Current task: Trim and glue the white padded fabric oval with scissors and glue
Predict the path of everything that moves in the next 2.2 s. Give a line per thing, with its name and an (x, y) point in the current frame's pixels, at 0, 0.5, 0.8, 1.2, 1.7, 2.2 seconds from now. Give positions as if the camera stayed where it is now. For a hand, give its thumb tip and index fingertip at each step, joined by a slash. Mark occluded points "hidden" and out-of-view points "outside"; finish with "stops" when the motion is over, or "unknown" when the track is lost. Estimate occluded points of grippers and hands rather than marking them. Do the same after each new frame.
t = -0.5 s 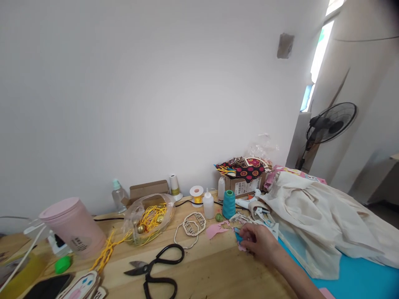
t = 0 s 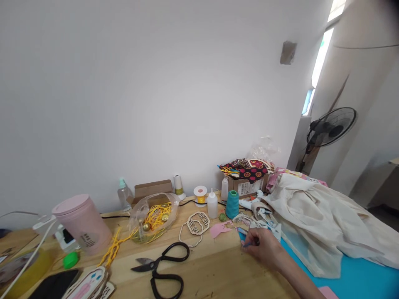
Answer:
small blue and pink paper cutouts: (243, 236) (234, 248) (228, 255) (218, 269) (214, 271) (208, 262)
right hand: (246, 247)/(246, 247) (226, 290)/(220, 289) (230, 283)/(221, 266) (248, 246)/(242, 242) (249, 244)/(244, 245) (231, 247)/(231, 242)

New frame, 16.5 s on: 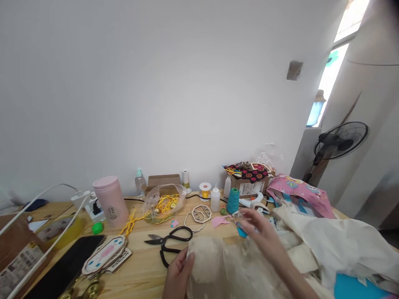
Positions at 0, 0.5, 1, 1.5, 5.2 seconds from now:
white padded fabric oval: (205, 260) (204, 260) (207, 260) (209, 258) (195, 258)
large sheer cream fabric: (299, 253) (286, 252) (291, 258) (293, 258) (296, 262)
left hand: (195, 252)/(198, 243) (193, 252)/(195, 243) (194, 249)/(193, 250) (195, 251)/(193, 253) (194, 250)/(186, 240)
right hand: (243, 224)/(240, 215) (209, 245)/(208, 232) (211, 245)/(211, 232) (216, 239)/(213, 232) (209, 278)/(206, 267)

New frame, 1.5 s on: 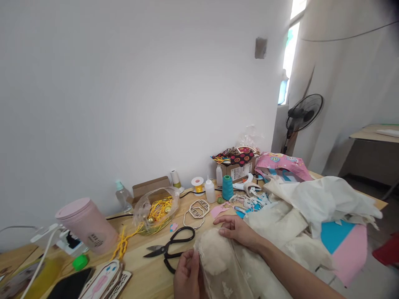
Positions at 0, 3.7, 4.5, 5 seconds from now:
white padded fabric oval: (215, 252) (201, 256) (213, 266) (215, 266)
large sheer cream fabric: (290, 226) (292, 229) (278, 222) (276, 222)
left hand: (200, 251)/(198, 253) (199, 251)/(188, 242) (202, 252)/(200, 251) (199, 250)/(200, 256)
right hand: (218, 232)/(214, 226) (220, 275)/(214, 264) (213, 253)/(214, 250) (212, 246)/(216, 251)

